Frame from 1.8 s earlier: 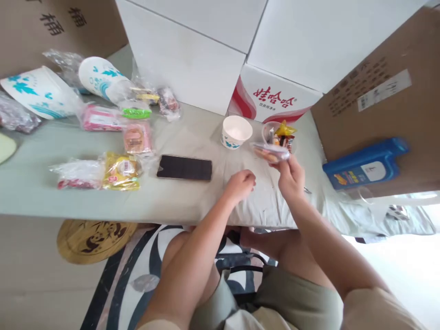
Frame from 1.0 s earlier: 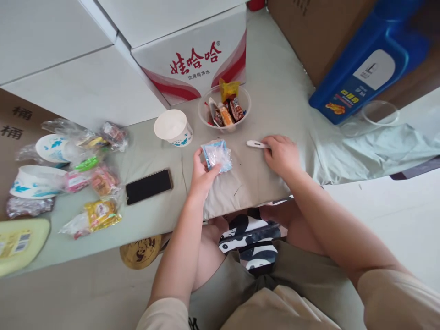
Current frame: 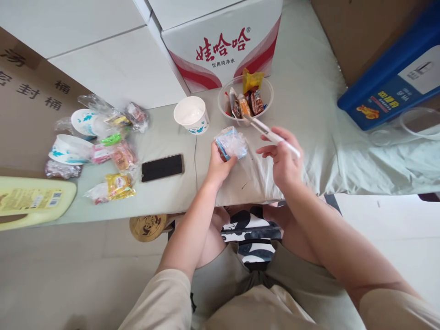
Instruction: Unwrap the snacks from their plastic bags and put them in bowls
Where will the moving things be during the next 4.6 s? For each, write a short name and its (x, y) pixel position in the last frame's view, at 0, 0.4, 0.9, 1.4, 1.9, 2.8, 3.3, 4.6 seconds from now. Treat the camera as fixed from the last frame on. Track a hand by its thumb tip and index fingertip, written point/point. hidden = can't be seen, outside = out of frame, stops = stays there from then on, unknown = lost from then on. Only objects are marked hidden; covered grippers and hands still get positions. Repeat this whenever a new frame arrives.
blue snack packet: (230, 144) (205, 138) (222, 154) (227, 170) (240, 160) (239, 166) (239, 164) (243, 169)
clear plastic wrap: (234, 145) (208, 138) (223, 153) (221, 165) (236, 160) (234, 173) (237, 179) (235, 180)
white utility knife: (274, 137) (241, 154) (256, 140) (272, 136) stops
left hand: (243, 154)/(226, 138) (216, 144)/(203, 136) (225, 161)/(214, 145) (217, 160)/(212, 153) (205, 163)/(201, 153) (214, 204)/(221, 203) (224, 180)/(227, 171) (235, 167)/(235, 170)
right hand: (278, 140)/(267, 130) (244, 158)/(236, 152) (265, 152)/(257, 142) (237, 176)/(227, 161) (281, 152)/(271, 147) (263, 181)/(250, 163) (252, 175)/(251, 171) (243, 177)/(242, 163)

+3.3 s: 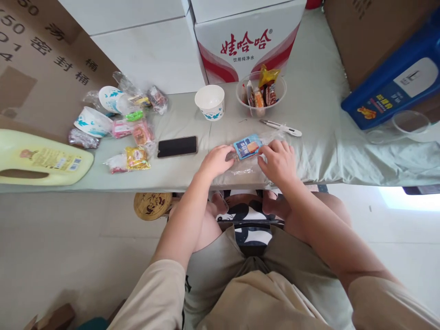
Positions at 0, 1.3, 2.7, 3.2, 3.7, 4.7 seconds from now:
blue snack packet: (248, 147) (253, 150) (243, 63) (247, 70) (247, 73) hidden
clear plastic wrap: (245, 160) (244, 159) (256, 143) (257, 145) (254, 143) (257, 141)
left hand: (234, 161)/(237, 153) (247, 144)/(245, 150) (242, 134)/(242, 142) (245, 134)/(246, 143) stops
right hand: (260, 156)/(259, 154) (251, 158)/(251, 146) (238, 67)/(243, 61) (251, 73)/(248, 64) (255, 62)/(257, 58) unknown

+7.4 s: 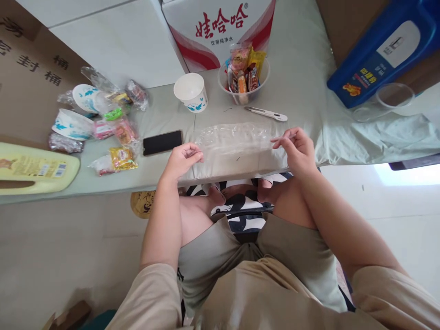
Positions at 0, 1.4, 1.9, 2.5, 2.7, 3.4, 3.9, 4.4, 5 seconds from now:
clear plastic wrap: (234, 144) (231, 151) (239, 156) (242, 150) (240, 152) (226, 163) (223, 147) (225, 143) (225, 154)
left hand: (205, 154)/(198, 153) (196, 161)/(196, 163) (204, 154)/(201, 157) (211, 154)/(211, 144) (208, 155)/(209, 155) (208, 161)/(218, 156) (205, 146)/(214, 143) (218, 147)/(219, 144) (216, 137)/(215, 144)
right hand: (280, 137)/(282, 141) (283, 145)/(283, 148) (284, 146)/(284, 144) (282, 137)/(283, 122) (278, 138)/(281, 124) (237, 158)/(229, 143) (233, 150)/(242, 151) (234, 147)/(241, 146) (239, 139)/(245, 143)

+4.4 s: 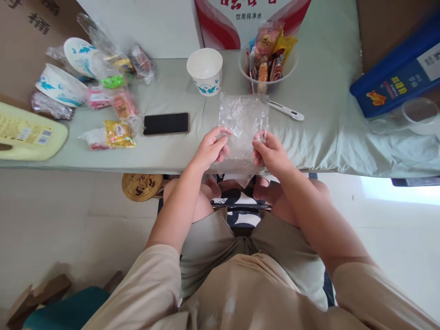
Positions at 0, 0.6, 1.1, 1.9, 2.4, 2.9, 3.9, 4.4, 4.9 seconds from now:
clear plastic wrap: (242, 133) (240, 147) (241, 136) (252, 129) (250, 126) (203, 111) (209, 60) (204, 72) (204, 72)
yellow snack packet: (119, 133) (119, 133) (119, 133) (119, 133) (119, 133) (119, 133) (119, 133) (119, 133) (111, 123)
left hand: (229, 137)/(231, 134) (229, 125)/(226, 133) (232, 131)/(229, 126) (227, 128)/(218, 122) (245, 123)/(240, 124) (205, 117)/(199, 119) (204, 62)/(205, 63) unknown
right hand: (249, 140)/(254, 140) (255, 132)/(259, 137) (251, 130)/(251, 134) (258, 130)/(268, 120) (252, 128)/(255, 122) (248, 126)/(248, 125) (237, 122)/(229, 121) (238, 136)/(233, 135) (237, 139)/(233, 138)

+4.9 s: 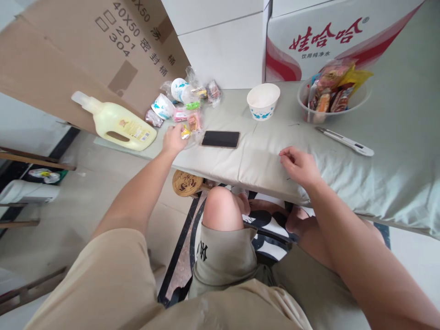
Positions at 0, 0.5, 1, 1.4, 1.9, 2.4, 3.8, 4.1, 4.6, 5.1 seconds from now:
white utility knife: (346, 141) (346, 141) (346, 141) (338, 141) (310, 143) (330, 149) (334, 151) stops
yellow snack packet: (186, 132) (278, 148) (302, 157) (286, 144) (287, 140) (280, 138) (289, 158) stops
clear plastic wrap: (188, 133) (279, 150) (303, 160) (290, 146) (293, 141) (286, 139) (285, 151) (287, 153) (282, 155) (282, 165)
left hand: (190, 136)/(183, 132) (271, 140)/(281, 143) (306, 158)/(300, 148) (288, 151)/(277, 127) (299, 154)/(282, 129) (286, 145)/(268, 130) (256, 142)/(257, 138) (265, 141)/(264, 139) (253, 153)/(252, 153) (264, 151)/(264, 140)
right hand: (283, 159)/(279, 158) (292, 152)/(295, 138) (321, 147)/(319, 140) (345, 152)/(345, 140) (310, 158)/(303, 154) (334, 159)/(331, 149) (351, 155)/(340, 150) (329, 161)/(325, 146) (319, 169)/(305, 163) (317, 179)/(313, 171)

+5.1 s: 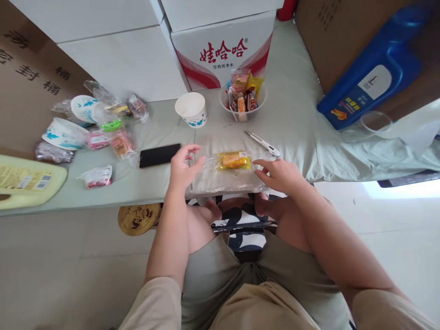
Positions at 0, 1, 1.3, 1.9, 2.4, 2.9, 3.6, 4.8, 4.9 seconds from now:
yellow snack packet: (234, 160) (272, 128) (272, 75) (261, 81) (256, 87) (260, 85) stops
clear plastic wrap: (227, 168) (238, 167) (238, 163) (242, 164) (242, 164) (225, 171) (238, 161) (237, 148) (238, 153)
left hand: (207, 160)/(204, 150) (210, 152)/(212, 155) (215, 150)/(218, 152) (217, 150)/(220, 153) (218, 149)/(220, 152) (205, 139)/(207, 142) (219, 166)/(223, 158) (196, 145)/(198, 149) (198, 144)/(199, 148)
right hand: (256, 170)/(253, 164) (268, 127)/(270, 128) (266, 69)/(273, 71) (254, 92)/(265, 81) (258, 83)/(267, 77) (250, 198)/(241, 178) (264, 162)/(260, 151) (280, 144)/(276, 153) (280, 143)/(277, 150)

